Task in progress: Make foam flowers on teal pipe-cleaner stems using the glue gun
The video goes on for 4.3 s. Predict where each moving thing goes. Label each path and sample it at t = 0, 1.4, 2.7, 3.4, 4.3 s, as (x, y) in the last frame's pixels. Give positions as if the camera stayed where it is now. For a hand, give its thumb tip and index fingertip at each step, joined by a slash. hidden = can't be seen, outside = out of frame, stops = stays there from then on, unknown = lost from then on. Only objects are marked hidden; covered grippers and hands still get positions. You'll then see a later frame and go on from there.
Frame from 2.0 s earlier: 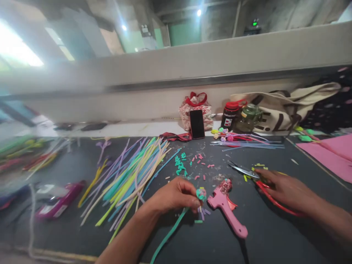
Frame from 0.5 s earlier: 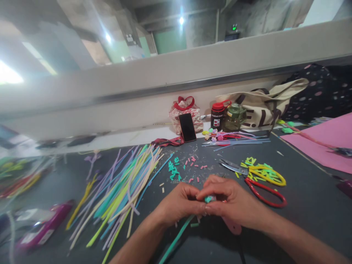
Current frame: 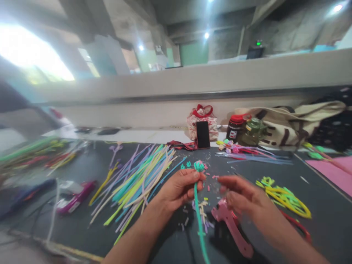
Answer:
flower on teal pipe-cleaner stem: (197, 209) (190, 190) (197, 200) (193, 188) (213, 174)
left hand: (203, 177)/(205, 183) (196, 172)/(190, 174) (196, 175)/(192, 178) (177, 159)/(175, 163) (202, 172)/(204, 171)
right hand: (223, 196)/(215, 184) (188, 200)/(190, 211) (188, 179)/(193, 191) (203, 203)/(209, 222) (210, 176)/(217, 188)

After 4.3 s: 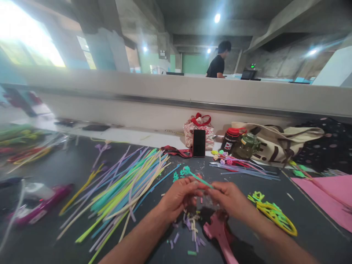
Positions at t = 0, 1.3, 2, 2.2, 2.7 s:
flower on teal pipe-cleaner stem: (210, 186) (209, 160) (215, 168) (221, 169) (240, 163)
left hand: (200, 184)/(202, 183) (194, 171)/(196, 168) (205, 155)/(207, 158) (208, 160)/(208, 155) (184, 178)/(184, 175)
right hand: (208, 188)/(214, 202) (208, 162)/(204, 167) (206, 169)/(203, 167) (209, 159)/(208, 163) (226, 161)/(228, 161)

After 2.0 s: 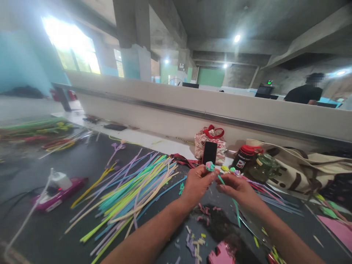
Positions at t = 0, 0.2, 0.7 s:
flower on teal pipe-cleaner stem: (228, 189) (235, 192) (254, 187)
left hand: (219, 173)/(220, 176) (223, 179)/(222, 172) (193, 193)/(192, 190)
right hand: (218, 188)/(214, 185) (223, 177)/(220, 181) (239, 181)/(241, 182)

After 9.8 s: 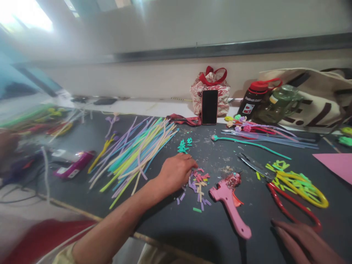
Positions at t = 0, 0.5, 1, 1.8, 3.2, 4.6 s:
small pink pipe-cleaner offcuts: (200, 177) (195, 181) (192, 181) stops
left hand: (193, 168)/(196, 170) (194, 172)/(196, 174) (191, 157)/(188, 162) (182, 150)/(181, 156) stops

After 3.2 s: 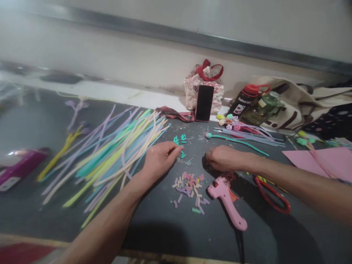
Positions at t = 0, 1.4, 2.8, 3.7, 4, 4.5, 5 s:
right hand: (209, 163)/(212, 163) (225, 156)/(226, 158) (226, 157)/(226, 160) (225, 156)/(224, 158) (223, 158)/(223, 160) (222, 152)/(224, 152) (225, 159)/(223, 161)

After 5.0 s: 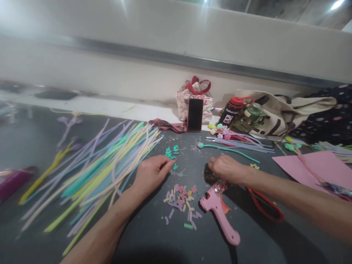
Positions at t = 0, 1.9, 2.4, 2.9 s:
left hand: (173, 163)/(170, 170) (178, 167)/(172, 167) (180, 168)/(175, 173) (180, 169)/(174, 175)

